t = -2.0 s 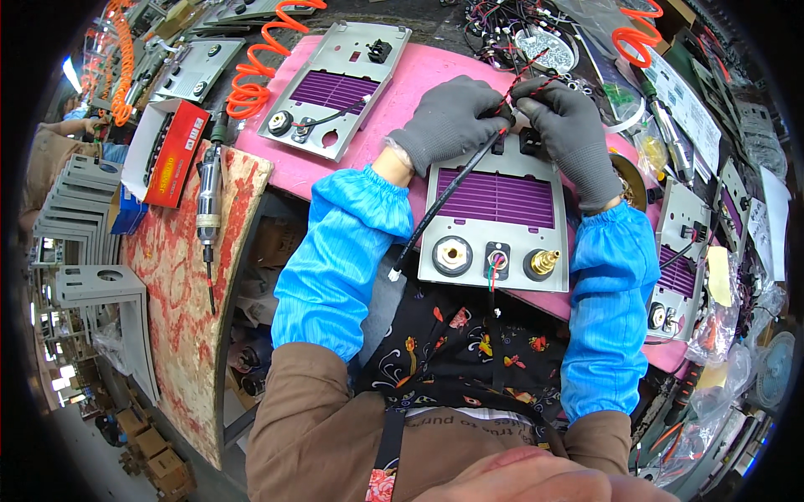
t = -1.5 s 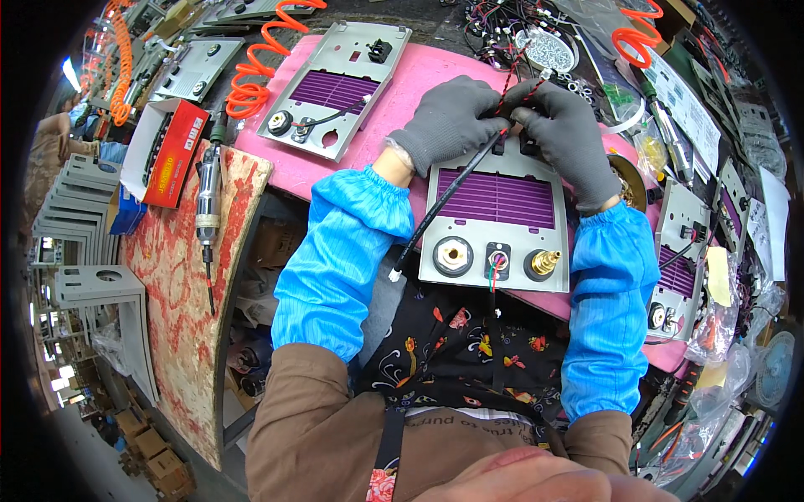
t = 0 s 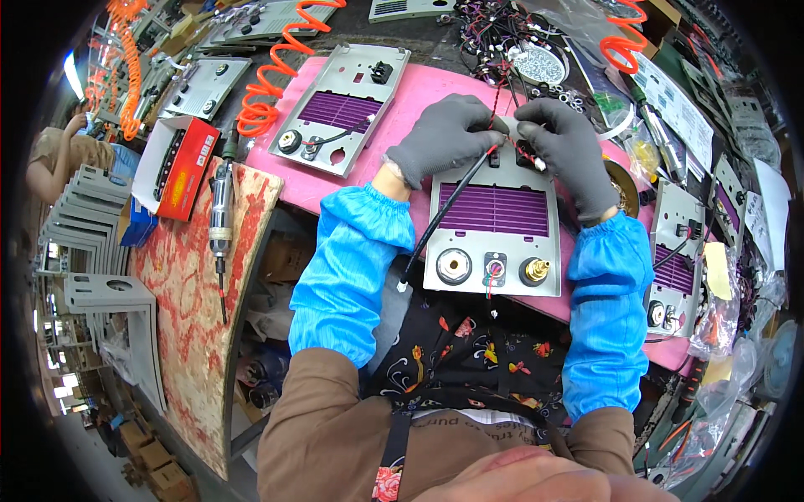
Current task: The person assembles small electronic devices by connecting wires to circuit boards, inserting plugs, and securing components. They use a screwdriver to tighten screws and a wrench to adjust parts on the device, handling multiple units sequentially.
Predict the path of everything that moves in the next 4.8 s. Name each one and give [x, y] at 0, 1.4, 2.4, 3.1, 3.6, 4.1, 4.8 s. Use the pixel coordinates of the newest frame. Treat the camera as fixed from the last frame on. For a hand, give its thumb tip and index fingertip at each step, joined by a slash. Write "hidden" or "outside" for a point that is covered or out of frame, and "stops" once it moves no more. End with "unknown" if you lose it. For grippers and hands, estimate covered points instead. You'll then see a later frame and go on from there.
left hand: [497, 138]/[495, 129] [497, 132]/[486, 129] [500, 132]/[486, 128] [494, 127]/[504, 122] [487, 139]/[495, 126] [492, 142]/[490, 132] [483, 148]/[493, 113]
right hand: [523, 128]/[522, 117] [518, 130]/[516, 132] [517, 128]/[517, 130] [529, 141]/[522, 133] [523, 153]/[517, 141] [521, 151]/[512, 137] [516, 140]/[513, 129]

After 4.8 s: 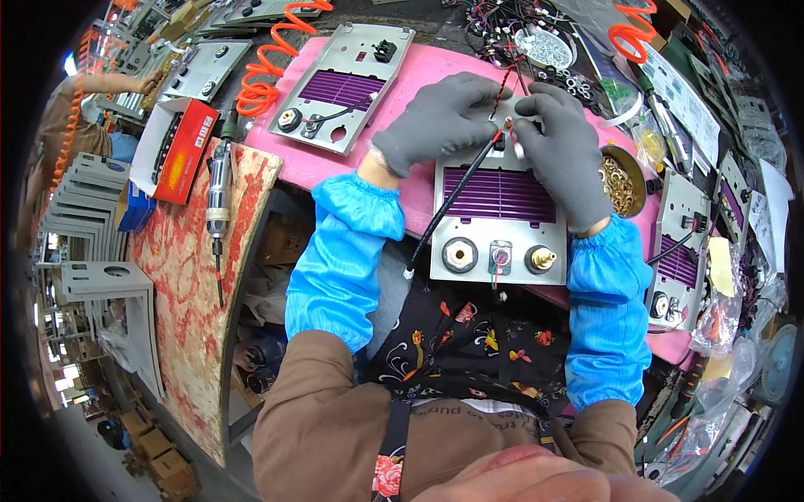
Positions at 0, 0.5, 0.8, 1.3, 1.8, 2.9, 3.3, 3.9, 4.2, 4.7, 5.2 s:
black-sleeved red and black wire harness: [481, 156] [498, 149] [501, 93] [469, 139] stops
potentiometer with red and green wires: hidden hidden hidden hidden hidden [763, 309] [767, 320] [719, 307] [621, 285] [472, 228] [486, 220]
small black washer: hidden hidden hidden hidden hidden hidden hidden hidden hidden [565, 115] [525, 187]
left hand: [489, 130]/[500, 95] [511, 123]/[511, 91] [501, 91]/[496, 76] [447, 135]/[436, 103] [456, 120]/[464, 102] [431, 112]/[435, 96] [328, 100]/[329, 76] [501, 337]/[533, 273] [629, 306]/[630, 272] [501, 246]/[503, 200] [504, 241]/[503, 201]
right hand: [523, 122]/[521, 112] [521, 96]/[520, 105] [522, 95]/[515, 105] [626, 71]/[605, 65] [765, 150]/[763, 136] [753, 327]/[758, 313] [765, 329]/[770, 317] unknown

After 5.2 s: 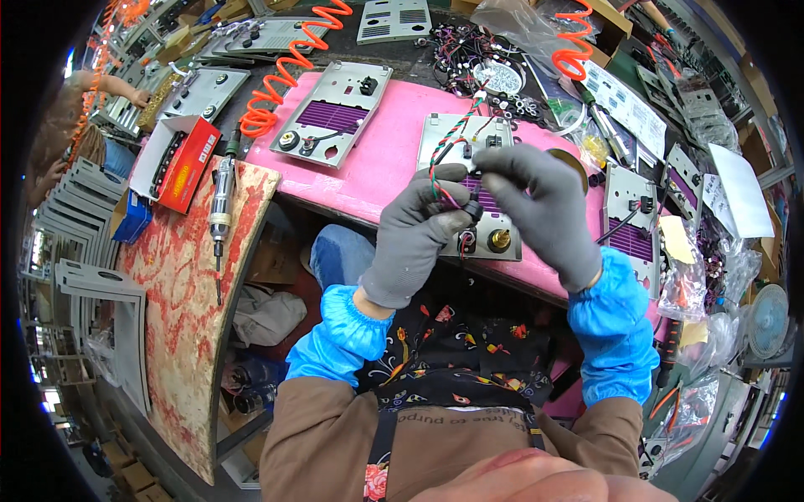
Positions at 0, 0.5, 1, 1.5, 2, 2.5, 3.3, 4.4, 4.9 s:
grey panel with purple grille: [475, 191] [475, 191] [475, 191] [463, 186] [445, 181] [462, 137] [413, 157] [403, 161] [397, 161]
potentiometer with red and green wires: [450, 201] [435, 122] [423, 113] [437, 132] [428, 104] [413, 60] [383, 62] [364, 77] [357, 85]
small black washer: [476, 173] [467, 137] hidden hidden hidden hidden hidden hidden hidden
small metal nut: hidden hidden hidden hidden hidden hidden [501, 106] [375, 97] [372, 109]
left hand: [464, 214]/[462, 187] [457, 145]/[454, 117] [430, 121]/[429, 111] [436, 136]/[430, 135] [434, 135]/[426, 142] [419, 71]/[422, 53] [374, 126]/[363, 85] [371, 124]/[358, 91] [370, 132]/[355, 92]
right hand: [491, 179]/[481, 160] [478, 162]/[471, 113] [520, 140]/[531, 117] [508, 186]/[511, 176] [491, 178]/[490, 174] [470, 165]/[480, 121] [514, 118]/[504, 110] [386, 108]/[376, 95] [391, 114]/[376, 102]

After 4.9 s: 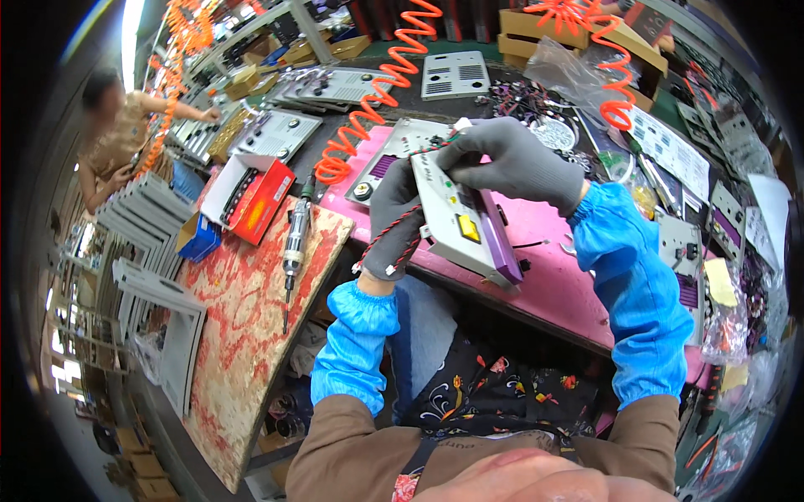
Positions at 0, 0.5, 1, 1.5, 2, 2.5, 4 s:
grey panel with purple grille: [467, 220] [480, 216] [485, 219] [486, 212] [502, 212] [484, 210] [492, 214]
potentiometer with red and green wires: [431, 148] [436, 137] hidden hidden hidden [457, 125] [462, 140]
small metal nut: [445, 171] [446, 153] hidden hidden hidden hidden hidden
silver pneumatic nut driver: [652, 173] [652, 173] hidden hidden hidden [654, 163] [585, 113]
left hand: [443, 192]/[429, 154] [446, 186]/[433, 150] [472, 180]/[459, 148] [477, 175]/[457, 145] [488, 163]/[463, 133] [456, 179]/[444, 146] [473, 177]/[463, 150]
right hand: [461, 176]/[448, 165] [454, 153]/[449, 144] [469, 138]/[461, 133] [486, 141]/[464, 117] [494, 120]/[477, 96] [651, 139]/[663, 134] [616, 74]/[595, 67]

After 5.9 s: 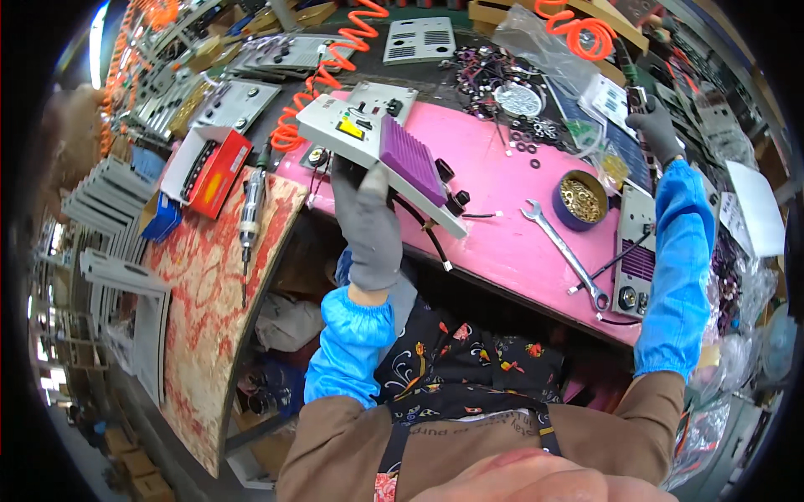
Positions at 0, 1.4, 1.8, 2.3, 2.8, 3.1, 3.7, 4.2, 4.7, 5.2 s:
grey panel with purple grille: [389, 157] [469, 205] [458, 209] [460, 209] [463, 205] [461, 204] [461, 205] [462, 205] [457, 203] [452, 201]
silver pneumatic nut driver: [637, 100] [619, 141] stops
black knob with yellow cap: hidden hidden hidden hidden hidden hidden [505, 151] [494, 163] stops
left hand: [378, 166]/[366, 143] [439, 162]/[460, 170] [426, 164]/[443, 174] [430, 162]/[449, 173] [429, 164]/[448, 169] [426, 167]/[443, 169] [431, 167]/[454, 167] [431, 167]/[453, 166] [436, 166]/[457, 159] [438, 172]/[452, 158]
right hand: [629, 121]/[633, 105] [497, 163]/[504, 161] [451, 448]/[423, 456] [403, 441]/[357, 449] [619, 201]/[612, 181] [614, 193]/[609, 182] [505, 163]/[499, 148] [503, 172]/[492, 156] stops

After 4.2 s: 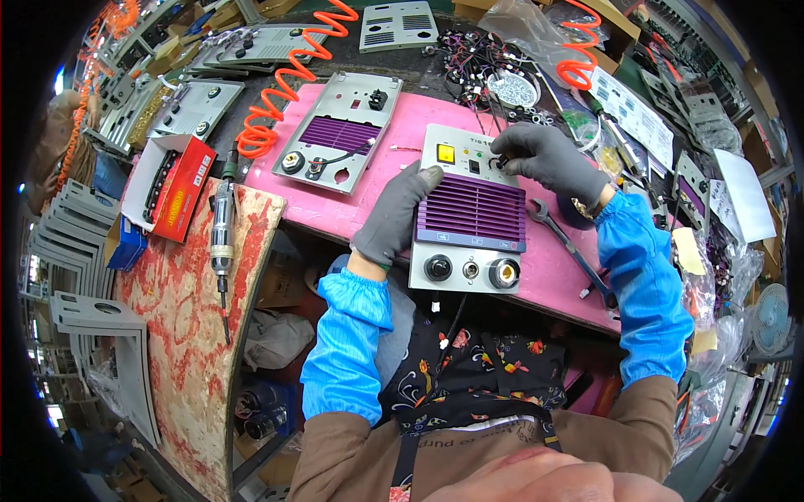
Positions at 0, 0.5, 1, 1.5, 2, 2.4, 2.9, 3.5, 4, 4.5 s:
grey panel with purple grille: [470, 210] [468, 209] [462, 207] [463, 205] [465, 205] [463, 205] [450, 202] [450, 197] [512, 223] [525, 243]
black knob with yellow cap: [500, 161] [505, 162] [502, 165] [502, 167] [501, 172] [499, 161] [500, 161] [515, 154] [548, 160] [554, 168]
left hand: [436, 168]/[456, 164] [445, 169]/[463, 158] [448, 175]/[456, 157] [451, 182]/[452, 158] [454, 187]/[453, 163] [448, 181]/[454, 159] [442, 188]/[463, 150] [436, 195]/[446, 139] [481, 181]/[483, 151] [524, 185]/[513, 161]
right hand: [510, 171]/[498, 152] [516, 171]/[503, 154] [516, 171]/[502, 157] [514, 175]/[502, 164] [511, 181]/[499, 168] [499, 170]/[490, 154] [496, 176]/[487, 158] [503, 166]/[507, 126] [543, 174]/[539, 140] [549, 180]/[544, 148]

